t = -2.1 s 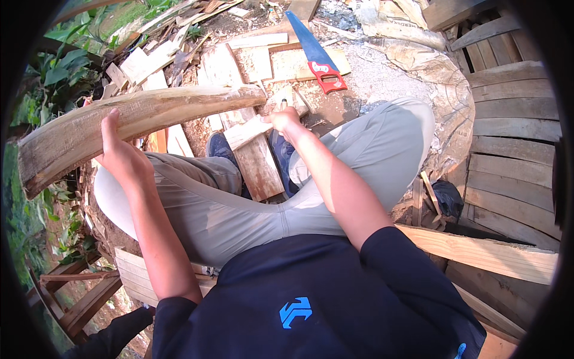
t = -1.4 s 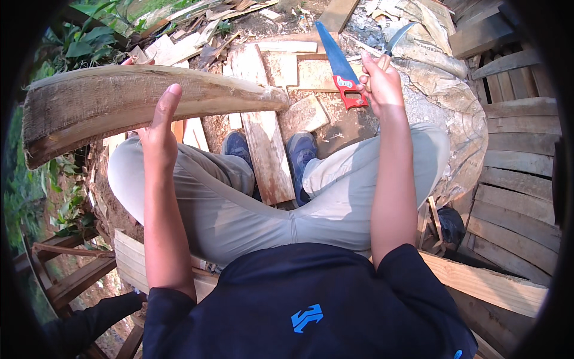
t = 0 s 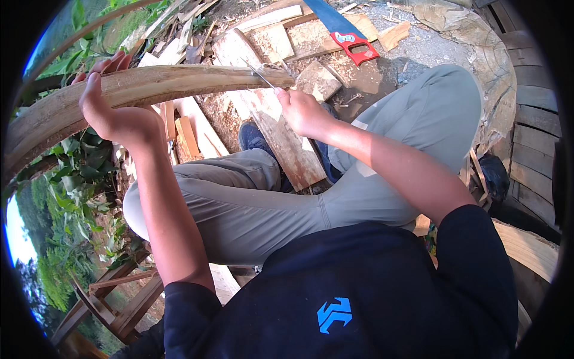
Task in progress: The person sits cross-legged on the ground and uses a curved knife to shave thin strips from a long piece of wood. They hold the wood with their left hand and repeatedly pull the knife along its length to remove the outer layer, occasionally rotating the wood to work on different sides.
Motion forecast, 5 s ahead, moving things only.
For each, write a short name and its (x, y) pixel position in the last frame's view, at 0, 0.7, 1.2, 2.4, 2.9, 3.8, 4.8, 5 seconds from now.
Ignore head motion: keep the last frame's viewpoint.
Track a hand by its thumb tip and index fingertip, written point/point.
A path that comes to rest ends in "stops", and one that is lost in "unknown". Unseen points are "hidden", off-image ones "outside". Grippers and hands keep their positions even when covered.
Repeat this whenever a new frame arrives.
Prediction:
long tapered piece of wood: (139, 85) (143, 88) (142, 87) (144, 85) (143, 86) (154, 81) (124, 85) (102, 98)
curved knife: (264, 78) (261, 82) (232, 83) (253, 79) (247, 77) (259, 77) (235, 71) (230, 74)
left hand: (94, 82)/(91, 71) (90, 85)/(90, 71) (87, 89)/(85, 77) (89, 90)/(86, 75) (93, 86)/(89, 70) (106, 77)/(117, 61) (109, 73)/(102, 61) (106, 84)/(98, 71)
right hand: (273, 94)/(282, 111) (272, 94)/(278, 109) (252, 95)/(260, 109) (257, 91)/(267, 109) (257, 94)/(265, 110) (263, 88)/(276, 102) (258, 82)/(272, 95) (250, 86)/(264, 98)

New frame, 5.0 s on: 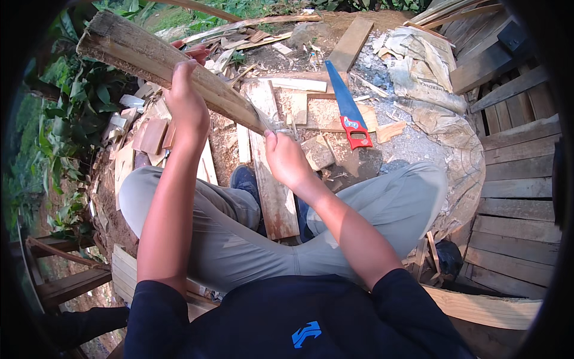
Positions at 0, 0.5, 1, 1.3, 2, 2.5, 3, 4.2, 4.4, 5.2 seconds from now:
long tapered piece of wood: (170, 70) (196, 85) (198, 82) (191, 80) (142, 110) (152, 128) (180, 189) (156, 181) (155, 180) (166, 177)
curved knife: (260, 118) (276, 131) (276, 127) (272, 125) (284, 135) (283, 137) (279, 182) (239, 169) (237, 168) (250, 167)
left hand: (185, 62)/(179, 45) (180, 60)/(174, 42) (180, 57)/(178, 39) (184, 56)/(180, 40) (126, 91)/(119, 61) (220, 138)/(153, 80) (223, 172)/(158, 146) (194, 171)/(146, 140) stops
right hand: (272, 135)/(276, 149) (278, 141)/(281, 156) (276, 139)/(272, 160) (285, 132)/(281, 147) (283, 145)/(286, 153) (284, 143)/(290, 152) (298, 194)/(303, 206) (260, 186)/(271, 191) stops

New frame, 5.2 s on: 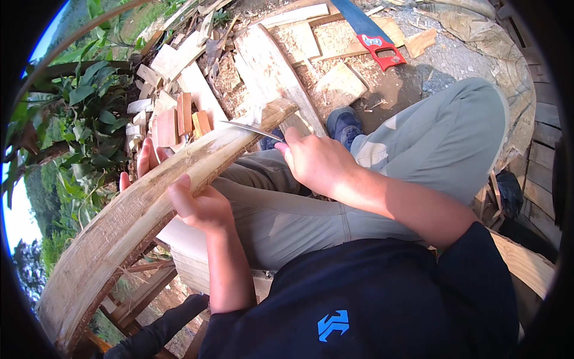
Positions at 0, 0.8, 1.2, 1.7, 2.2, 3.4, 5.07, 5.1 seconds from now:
long tapered piece of wood: (157, 193) (163, 192) (161, 192) (156, 195) (152, 205) (138, 207) (114, 157) (114, 160)
curved knife: (258, 131) (251, 136) (241, 141) (261, 128) (259, 129) (272, 133) (266, 102) (269, 96)
left hand: (182, 175)/(123, 169) (178, 178)/(122, 170) (179, 179)/(123, 172) (181, 181)/(127, 175) (182, 180)/(130, 174) (182, 161)/(128, 163) (133, 122)/(107, 114) (132, 125)/(107, 116)
right hand: (277, 152)/(294, 151) (277, 147)/(294, 146) (278, 150)/(294, 148) (277, 147)/(294, 146) (281, 143)/(298, 140) (302, 146)/(308, 140) (292, 109)/(294, 114) (293, 103)/(295, 109)

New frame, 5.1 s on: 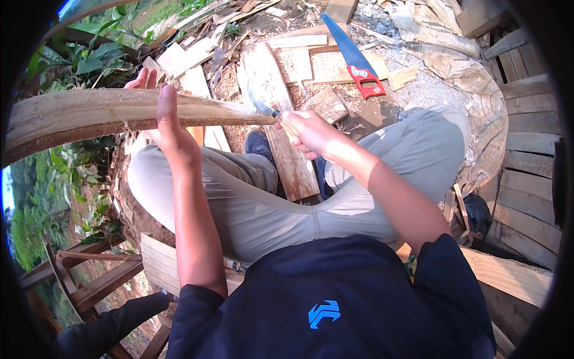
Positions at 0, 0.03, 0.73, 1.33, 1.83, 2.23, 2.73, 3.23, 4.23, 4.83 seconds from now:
long tapered piece of wood: (135, 109) (134, 112) (132, 117) (133, 113) (131, 119) (134, 119) (138, 107) (138, 122) (135, 126) (131, 129)
curved knife: (262, 105) (265, 100) (257, 112) (258, 119) (251, 69) (258, 118) (260, 120) (270, 95) (264, 127) (250, 72)
left hand: (166, 82)/(138, 74) (164, 85)/(137, 76) (161, 90)/(135, 80) (163, 88)/(133, 83) (155, 93)/(131, 85) (152, 97)/(134, 85) (166, 87)/(137, 78) (165, 100)/(133, 91) (163, 104)/(132, 90) (155, 108)/(128, 91)
right hand: (283, 114)/(282, 120) (284, 108)/(284, 115) (279, 126)/(279, 138) (277, 139)/(287, 138) (277, 104)/(282, 106) (277, 135)/(284, 143) (275, 133)/(286, 133) (281, 115)/(288, 124) (274, 141)/(286, 141) (267, 111)/(277, 112)

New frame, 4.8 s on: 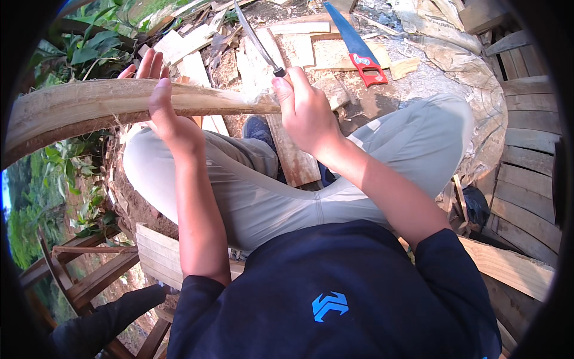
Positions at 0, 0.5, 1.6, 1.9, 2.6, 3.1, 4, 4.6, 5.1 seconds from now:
long tapered piece of wood: (135, 101) (135, 98) (136, 107) (130, 113) (131, 116) (140, 106) (135, 109) (128, 111) (131, 111)
curved knife: (262, 50) (263, 99) (262, 108) (255, 107) (250, 104) (293, 121) (262, 112) (260, 90) (275, 66)
left hand: (164, 77)/(133, 62) (164, 79)/(137, 61) (169, 86)/(140, 66) (157, 90)/(134, 73) (159, 92)/(132, 77) (169, 89)/(138, 66) (160, 92)/(131, 71) stops
right hand: (277, 90)/(287, 92) (280, 103)/(291, 116) (280, 120)/(289, 120) (271, 117)/(282, 128) (268, 111)/(276, 125) (304, 141)/(306, 141) (276, 128)/(286, 131) (283, 109)/(289, 112) (287, 93)/(292, 98)

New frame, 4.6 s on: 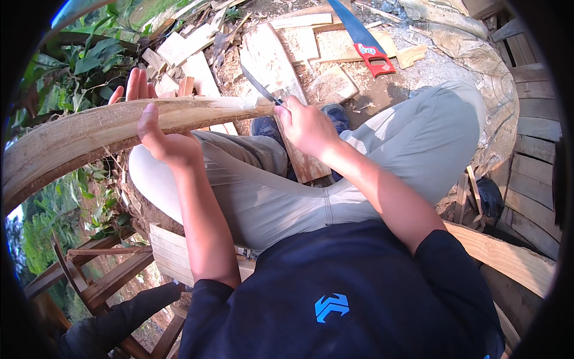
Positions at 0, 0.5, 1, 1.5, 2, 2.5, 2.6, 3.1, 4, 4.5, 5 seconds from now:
long tapered piece of wood: (126, 123) (128, 122) (127, 121) (137, 113) (132, 118) (133, 119) (132, 121) (135, 113) (138, 101) (132, 116) (145, 111)
curved knife: (261, 88) (273, 62) (261, 105) (324, 49) (271, 71) (269, 96) (266, 105) (286, 55) (273, 81) (233, 111) (246, 111)
left hand: (153, 102)/(124, 82) (151, 103)/(124, 84) (150, 100)/(123, 79) (153, 98)/(126, 74) (149, 99)/(125, 79) (152, 101)/(124, 80) (152, 102)/(123, 80) (154, 101)/(116, 74) (145, 103)/(129, 69) (126, 122)/(104, 79) (129, 126)/(101, 78)
right hand: (286, 105)/(292, 108) (288, 89)/(294, 94) (286, 110)/(292, 110) (294, 99)/(299, 99) (291, 105)/(296, 101) (290, 122)/(295, 113) (286, 118)/(291, 104) (286, 108)/(291, 98) (286, 103)/(288, 114) (259, 124)/(265, 142) (271, 124)/(276, 138)

